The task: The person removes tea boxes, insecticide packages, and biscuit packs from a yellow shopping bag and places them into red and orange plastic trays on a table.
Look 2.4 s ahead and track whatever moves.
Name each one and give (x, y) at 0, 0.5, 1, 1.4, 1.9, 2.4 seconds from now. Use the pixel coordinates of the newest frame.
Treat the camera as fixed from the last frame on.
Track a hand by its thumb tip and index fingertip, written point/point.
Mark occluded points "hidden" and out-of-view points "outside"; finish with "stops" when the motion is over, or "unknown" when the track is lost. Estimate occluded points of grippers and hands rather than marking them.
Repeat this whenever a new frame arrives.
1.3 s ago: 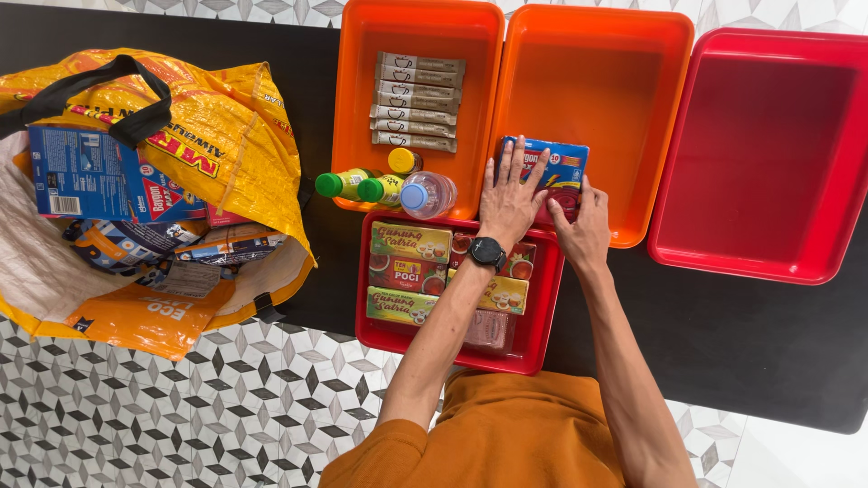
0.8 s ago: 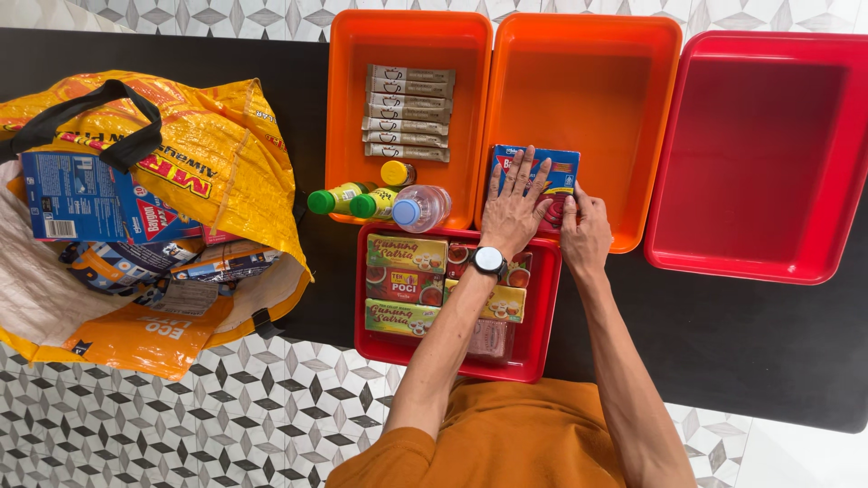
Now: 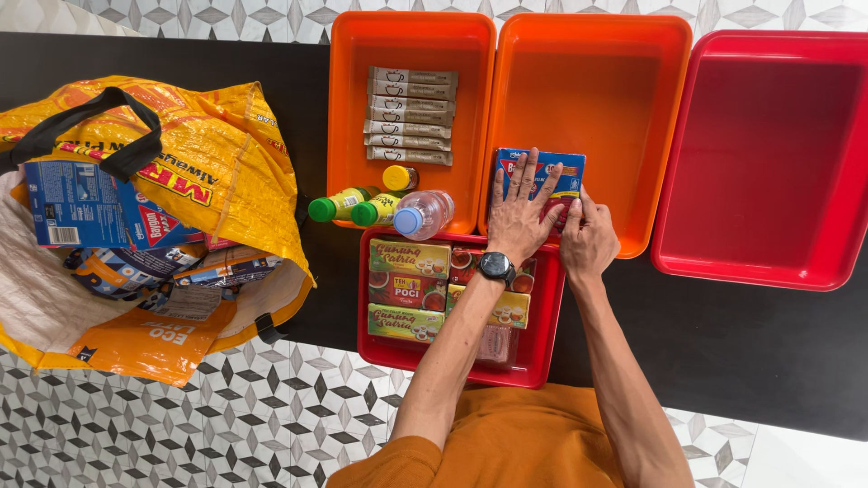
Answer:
left hand: (563, 208)/(559, 165) (561, 208)/(562, 169) (562, 210)/(562, 168) (560, 208)/(555, 168) (555, 209)/(540, 166) (555, 207)/(545, 166)
right hand: (578, 201)/(580, 185) (574, 201)/(589, 181) (583, 164)/(579, 151) (582, 163)/(574, 156) (558, 168)/(575, 156) (552, 171)/(574, 155)

